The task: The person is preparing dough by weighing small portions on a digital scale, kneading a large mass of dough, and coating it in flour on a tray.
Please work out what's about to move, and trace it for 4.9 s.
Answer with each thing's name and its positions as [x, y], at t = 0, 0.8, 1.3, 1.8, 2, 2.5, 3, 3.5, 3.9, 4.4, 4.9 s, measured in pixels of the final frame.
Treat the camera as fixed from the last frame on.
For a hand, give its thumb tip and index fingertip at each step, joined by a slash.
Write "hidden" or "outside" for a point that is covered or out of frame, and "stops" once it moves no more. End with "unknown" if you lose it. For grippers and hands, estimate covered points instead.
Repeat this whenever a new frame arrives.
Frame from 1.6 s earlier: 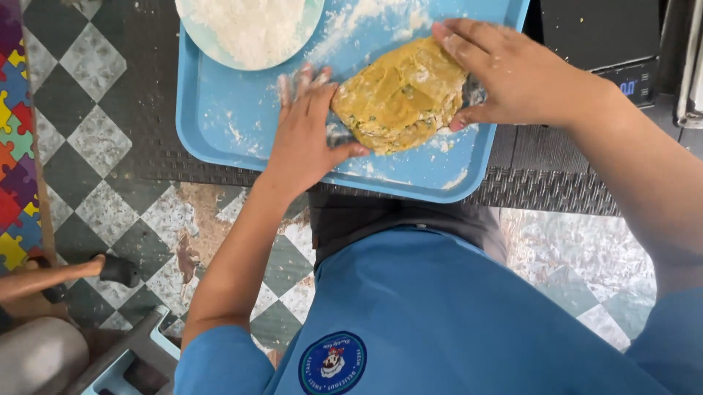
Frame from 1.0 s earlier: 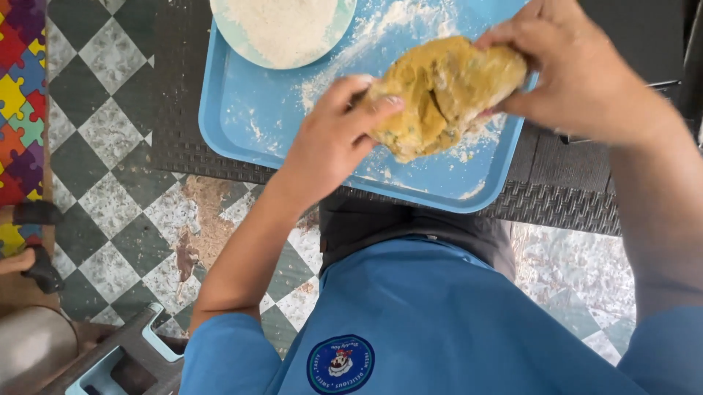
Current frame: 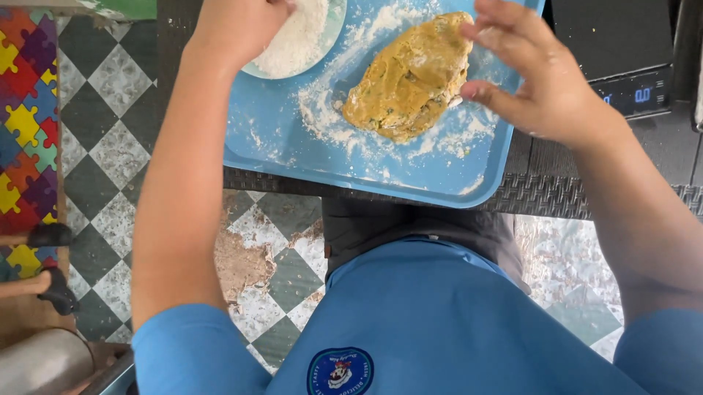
yellow herb-flecked dough lump: [411, 77] [411, 77] [416, 83] [405, 87] [404, 81] [411, 98] [406, 97] [408, 97] [400, 107] [405, 98] [404, 102]
left hand: [283, 6]/[260, 11] [386, 73]/[405, 79] [407, 150]/[406, 70] [424, 137]/[406, 89] [425, 131]/[394, 114] [401, 194]/[398, 138] [396, 185]/[390, 140] [395, 84]/[394, 35] [406, 78]/[425, 41] [401, 121]/[402, 88] [421, 14]/[415, 28]
right hand: [463, 91]/[467, 27] [483, 91]/[486, 62] [433, 40]/[458, 49] [422, 35]/[434, 17] [417, 30]/[448, 52] [441, 183]/[425, 124] [413, 196]/[403, 134] [428, 64]/[449, 1] [427, 90]/[434, 60] [407, 166]/[417, 101] unknown

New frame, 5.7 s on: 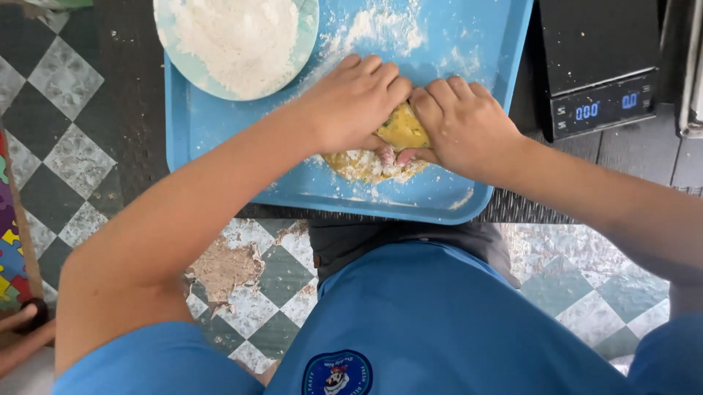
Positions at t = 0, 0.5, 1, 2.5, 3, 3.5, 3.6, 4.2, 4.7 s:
yellow herb-flecked dough lump: [393, 129] [389, 126] [396, 165] [395, 104] [416, 137] [436, 170] stops
left hand: [378, 149]/[394, 98] [386, 110]/[397, 66] [392, 139]/[389, 62] [410, 117]/[380, 33] unknown
right hand: [400, 162]/[423, 98] [430, 118]/[423, 62] unknown

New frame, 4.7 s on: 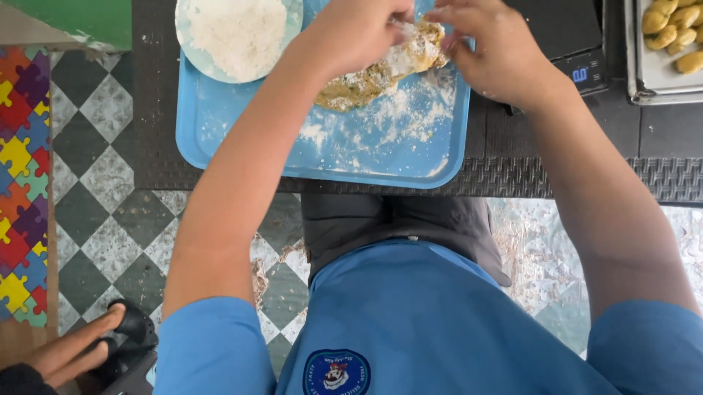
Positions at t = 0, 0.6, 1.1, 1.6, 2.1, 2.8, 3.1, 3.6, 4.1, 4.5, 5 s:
yellow herb-flecked dough lump: [380, 66] [349, 75] [296, 64] [312, 23] [321, 26] [395, 44] [381, 26] [367, 7] outside [343, 14] [341, 69]
left hand: [406, 40]/[403, 46] [344, 94]/[340, 47] [321, 123]/[317, 89] [330, 140]/[320, 100] [337, 141]/[314, 84] [374, 72]/[341, 45] [370, 81]/[338, 2] [360, 85]/[321, 45] [355, 66]/[327, 32] [333, 87]/[322, 34] [335, 142]/[341, 93]
right hand: [444, 48]/[430, 16] [394, 85]/[393, 30] [275, 70]/[279, 21] [314, 20]/[343, 32] [327, 10]/[365, 19] outside/[354, 1] [328, 3]/[334, 4] [319, 6]/[340, 14] outside [321, 87]/[335, 31] [359, 164]/[359, 99]

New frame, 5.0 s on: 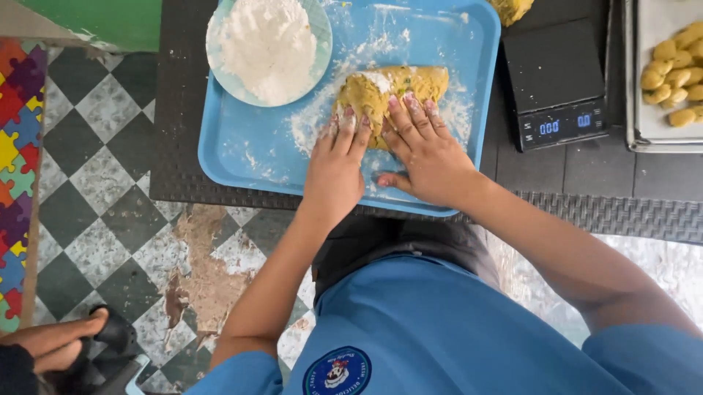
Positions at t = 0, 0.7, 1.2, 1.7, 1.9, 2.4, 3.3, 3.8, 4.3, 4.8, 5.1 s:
yellow herb-flecked dough lump: [389, 103] [397, 115] [388, 100] [372, 105] [373, 97] [374, 86] [391, 99] [392, 104] [397, 107] stops
left hand: [358, 159]/[369, 115] [387, 136]/[386, 103] [360, 150]/[346, 116] [347, 161]/[355, 128] [350, 163]/[353, 127] [355, 156]/[355, 124] [382, 144]/[379, 116] [287, 39]/[292, 28] [372, 65]/[372, 68] [401, 64]/[414, 67] [377, 149]/[387, 60]
right hand: [380, 182]/[384, 120] [421, 138]/[414, 113] [431, 118]/[425, 61] [335, 101]/[347, 49] [339, 73]/[366, 60] [342, 58]/[374, 50] [394, 174]/[402, 105] [408, 160]/[400, 114] [452, 121]/[458, 80] [463, 117]/[467, 83] [426, 150]/[423, 52]

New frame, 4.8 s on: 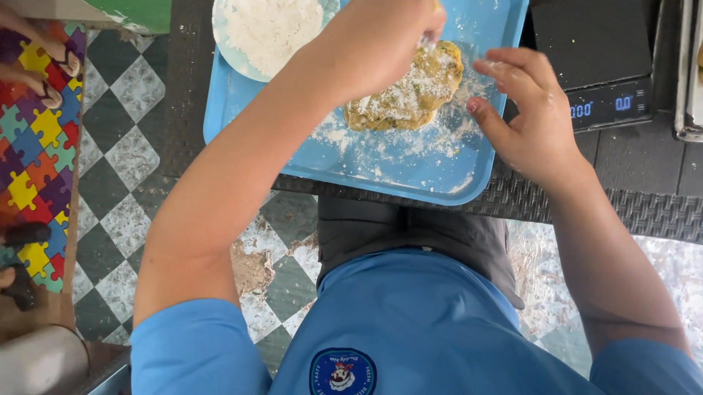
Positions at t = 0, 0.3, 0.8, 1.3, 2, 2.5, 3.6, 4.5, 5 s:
yellow herb-flecked dough lump: [403, 87] [404, 88] [394, 87] [401, 73] [386, 92] [374, 92] [392, 78] [394, 82] [400, 75]
left hand: [407, 40]/[419, 42] [382, 134]/[394, 37] [381, 103]/[390, 55] [390, 98]/[381, 67] [387, 115]/[381, 64] [368, 131]/[370, 80] [385, 143]/[374, 84] [391, 134]/[387, 97] [395, 151]/[393, 116]
right hand: [472, 100]/[478, 61] [434, 136]/[433, 28] [395, 137]/[400, 39] [448, 70]/[422, 41] [395, 80]/[390, 72] [392, 88]/[400, 55] [381, 42]/[394, 47] [390, 122]/[384, 90] [397, 157]/[400, 111]

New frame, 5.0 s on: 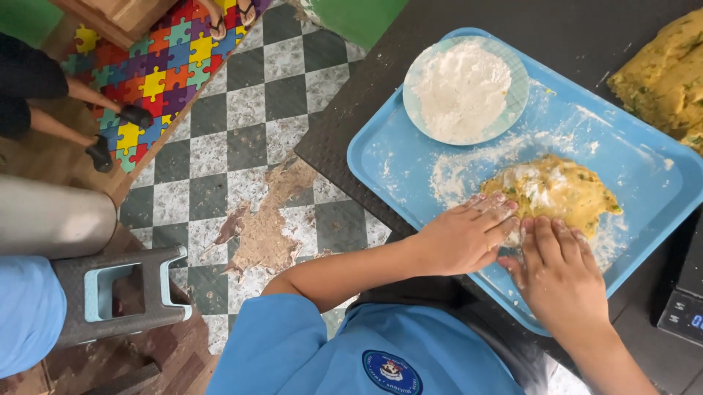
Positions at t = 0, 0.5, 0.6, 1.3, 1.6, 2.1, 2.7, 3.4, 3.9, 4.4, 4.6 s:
yellow herb-flecked dough lump: [549, 197] [547, 203] [543, 205] [543, 212] [544, 210] [548, 203] [537, 211] [547, 210] [533, 215] [531, 221] [521, 231]
left hand: [499, 248]/[515, 221] [505, 257]/[519, 226] [502, 264]/[517, 230] [498, 253]/[510, 234] [497, 249]/[509, 219] [485, 252]/[492, 243] [488, 234]/[503, 234] [478, 226]/[489, 212] [478, 226]/[490, 213] [479, 226]/[485, 216] [474, 225]/[482, 214]
right hand: [504, 258]/[529, 223] [510, 272]/[532, 232] [519, 267]/[532, 237] [521, 270]/[539, 238] [527, 267]/[540, 245] [504, 269]/[513, 235] [556, 260]/[581, 190] [622, 211]/[625, 185] [562, 176]/[572, 142] [557, 181]/[564, 182] [511, 201]/[533, 178]

